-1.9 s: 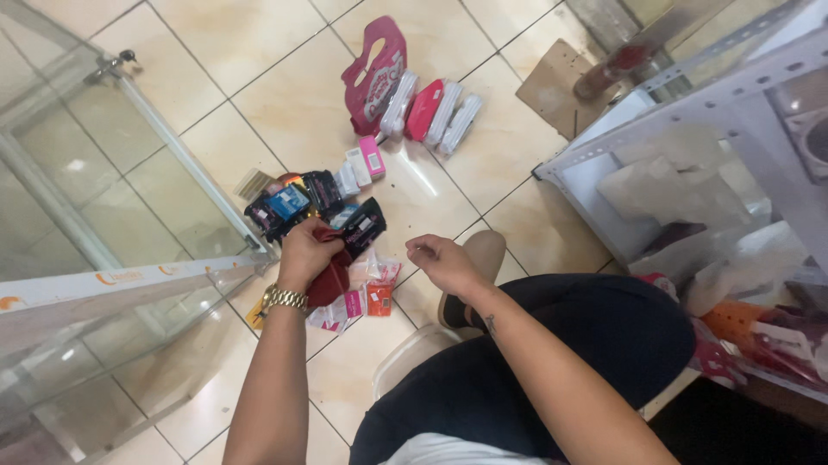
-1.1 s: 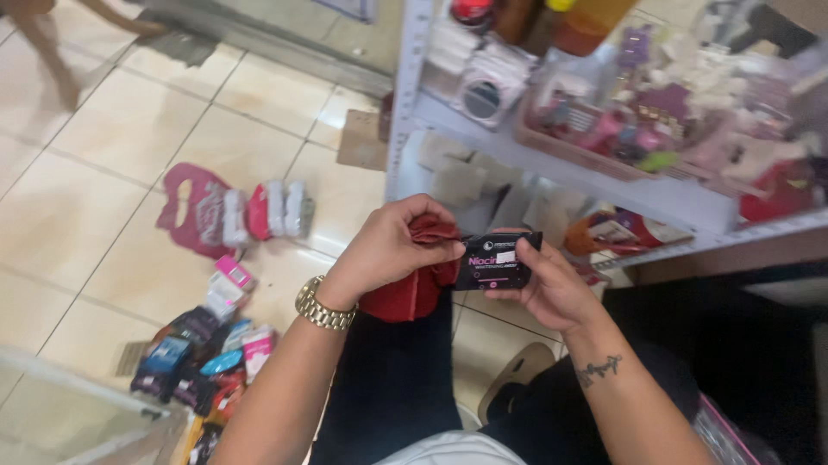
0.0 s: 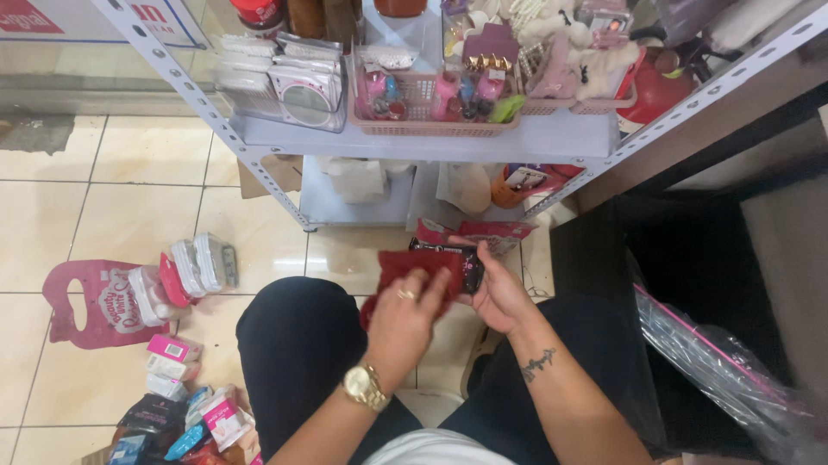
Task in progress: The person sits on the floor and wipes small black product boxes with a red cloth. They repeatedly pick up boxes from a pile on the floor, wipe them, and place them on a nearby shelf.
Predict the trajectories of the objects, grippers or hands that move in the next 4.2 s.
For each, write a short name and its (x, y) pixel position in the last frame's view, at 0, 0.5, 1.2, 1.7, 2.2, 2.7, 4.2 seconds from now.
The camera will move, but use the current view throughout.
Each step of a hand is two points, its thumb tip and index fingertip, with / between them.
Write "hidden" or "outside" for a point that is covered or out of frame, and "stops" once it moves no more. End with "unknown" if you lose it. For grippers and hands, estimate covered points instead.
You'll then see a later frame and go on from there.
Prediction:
red cloth: (411, 276) (421, 285) (418, 266) (419, 272) (407, 265) (397, 249) (425, 265)
black Niacinamide soap pack: (453, 261) (446, 257) (471, 266) (467, 266) (463, 265) (449, 262) (423, 245)
left hand: (431, 298)/(446, 272) (447, 306)/(463, 284) (445, 286)/(458, 259) (461, 282)/(466, 262) (438, 272)/(443, 256) (389, 263)/(398, 227) (454, 281)/(465, 252)
right hand: (481, 238)/(450, 237) (478, 235)/(453, 239) (445, 280)/(449, 267) (438, 279)/(442, 260) (438, 278)/(439, 251) (446, 268)/(444, 251) (476, 244)/(454, 245)

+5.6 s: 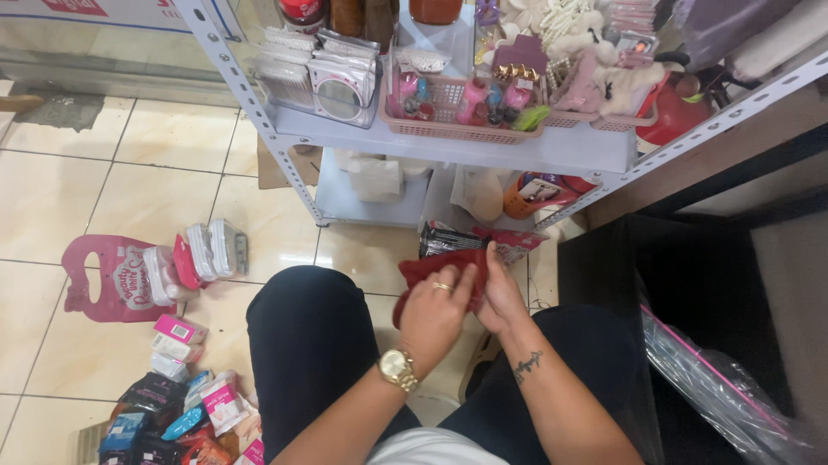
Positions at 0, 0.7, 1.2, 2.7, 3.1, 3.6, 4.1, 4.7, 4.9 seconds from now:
red cloth: (437, 274) (417, 294) (454, 268) (419, 270) (418, 266) (425, 259) (426, 250) (415, 251) (412, 251)
black Niacinamide soap pack: (450, 245) (454, 259) (435, 241) (460, 257) (464, 261) (465, 261) (463, 258) (472, 268) (472, 267)
left hand: (461, 294)/(473, 267) (446, 261)/(432, 262) (465, 279)/(454, 253) (454, 290)/(461, 281) (438, 286)/(451, 271) (418, 282)/(431, 249) (420, 269)/(430, 234) (466, 264)/(472, 259) (467, 262)/(471, 262)
right hand: (491, 245)/(472, 250) (489, 242)/(484, 237) (471, 243)/(459, 233) (485, 238)/(462, 236) (488, 239)/(463, 238) (494, 239)/(468, 238) (460, 274)/(477, 242) (453, 278)/(460, 262) (454, 278)/(460, 263)

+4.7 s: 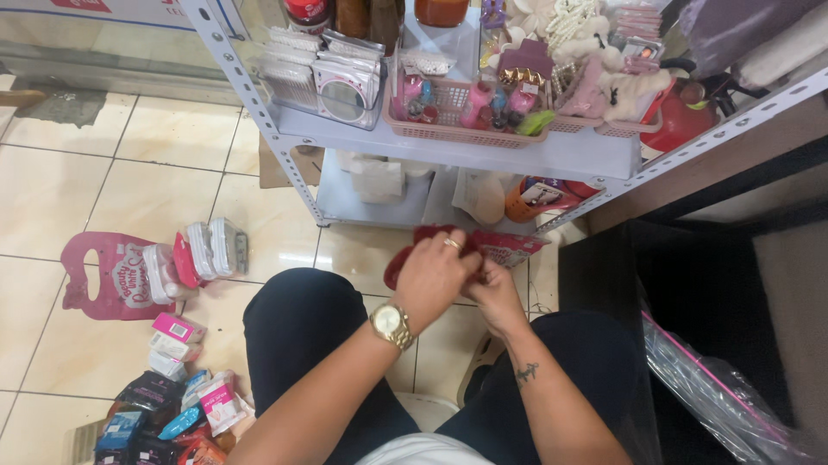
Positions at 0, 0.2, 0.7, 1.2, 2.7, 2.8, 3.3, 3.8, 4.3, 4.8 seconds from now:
red cloth: (417, 253) (414, 253) (408, 245) (408, 240) (421, 242) (418, 241) (433, 284) (417, 275) (413, 267) (426, 275)
black Niacinamide soap pack: (474, 271) (474, 270) (474, 268) (468, 269) (466, 260) (467, 260) (453, 252) (463, 255) stops
left hand: (468, 268)/(474, 262) (469, 265)/(473, 265) (466, 251)/(468, 252) (464, 246)/(474, 243) (417, 259)/(431, 228) (414, 264)/(426, 226) (470, 300)/(480, 276) (445, 290)/(453, 265) (425, 282)/(438, 254) (452, 294)/(464, 266)
right hand: (454, 281)/(461, 265) (455, 281)/(461, 265) (455, 277)/(459, 258) (456, 275)/(464, 254) (465, 271)/(479, 237) (477, 256)/(478, 237) (487, 248)/(473, 239) stops

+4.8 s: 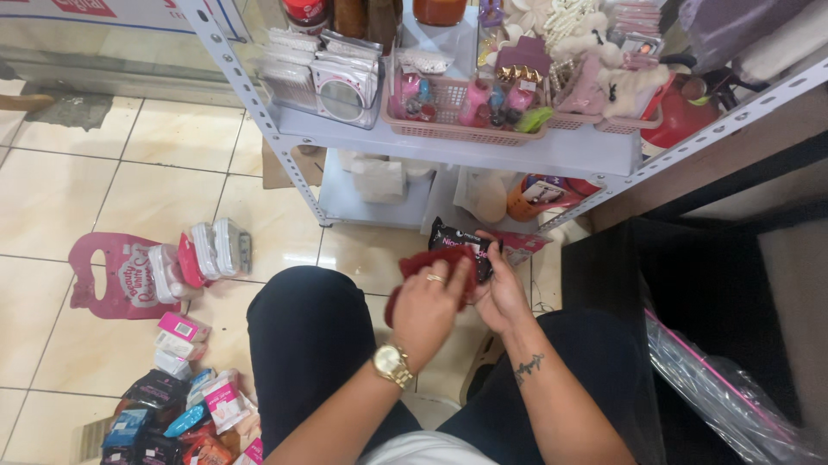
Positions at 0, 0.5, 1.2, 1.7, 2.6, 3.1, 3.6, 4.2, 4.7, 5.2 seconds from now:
red cloth: (428, 270) (418, 253) (414, 259) (438, 282) (434, 264) (415, 260) (416, 254) (417, 250) (408, 253) (430, 283)
black Niacinamide soap pack: (463, 251) (472, 259) (467, 260) (461, 252) (450, 238) (464, 260) (475, 263) (469, 262) (462, 265) (454, 256)
left hand: (454, 289)/(466, 261) (439, 268)/(457, 245) (418, 277)/(438, 255) (474, 305)/(488, 282) (474, 282)/(486, 259) (417, 277)/(433, 252) (454, 265)/(463, 257) (422, 263)/(439, 237) (426, 266)/(441, 246) (473, 306)/(484, 279)
right hand: (493, 243)/(480, 234) (492, 243)/(475, 236) (496, 241)/(476, 234) (495, 243)/(478, 234) (495, 238)/(468, 236) (494, 244)/(473, 230) (455, 281)/(462, 241) (477, 248)/(465, 243) (487, 242)/(456, 239) (487, 238)/(459, 236)

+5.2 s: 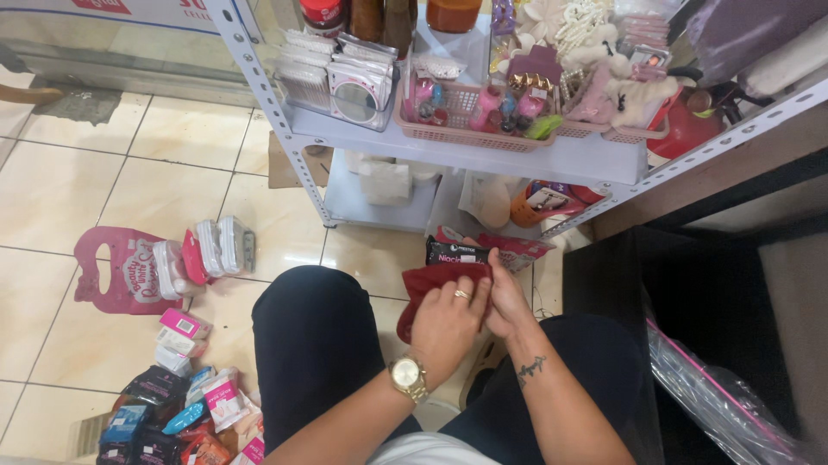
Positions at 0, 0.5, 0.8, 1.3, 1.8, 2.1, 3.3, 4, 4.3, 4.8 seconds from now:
red cloth: (435, 284) (408, 272) (437, 284) (422, 266) (429, 269) (442, 187) outside (366, 41) (428, 207) (474, 240)
black Niacinamide soap pack: (458, 258) (466, 259) (465, 257) (474, 261) (484, 231) (516, 117) outside outside outside hidden
left hand: (477, 308)/(487, 282) (431, 286)/(444, 260) (472, 305)/(490, 281) (414, 294)/(433, 252) (445, 265)/(444, 217) (460, 175)/(454, 105) outside outside (427, 125)/(428, 132) (416, 215)/(416, 200)
right hand: (491, 241)/(463, 239) (500, 243)/(471, 236) (502, 245)/(476, 236) (510, 243)/(479, 234) (535, 210)/(497, 206) (597, 88)/(624, 42) outside (408, 41)/(427, 37) (446, 217)/(452, 203) (537, 216)/(525, 202)

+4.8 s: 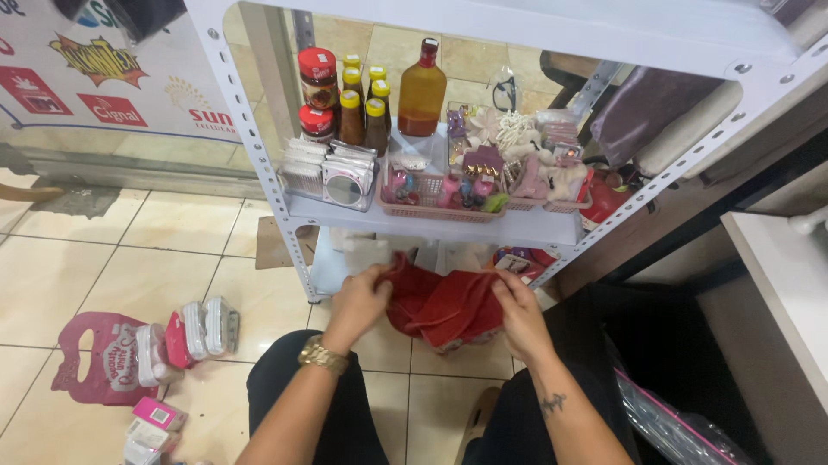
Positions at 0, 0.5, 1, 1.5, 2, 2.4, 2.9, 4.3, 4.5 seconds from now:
red cloth: (442, 302) (473, 304) (469, 311) (452, 312) (445, 290) (448, 289) (445, 326) (452, 304) (442, 309)
left hand: (390, 283)/(390, 271) (434, 311)/(434, 293) (429, 291)/(445, 286) (419, 286)/(428, 274) (385, 277)/(392, 270) (376, 264)/(395, 234) (418, 298)/(368, 249) (490, 330)/(489, 318) (492, 345)/(497, 327)
right hand: (494, 278)/(484, 268) (484, 261)/(472, 253) (474, 262)/(471, 258) (469, 303)/(475, 293) (506, 294)/(516, 294) (518, 288)/(522, 268) (502, 299)/(521, 251) (467, 277)/(453, 295) (449, 269)/(433, 286)

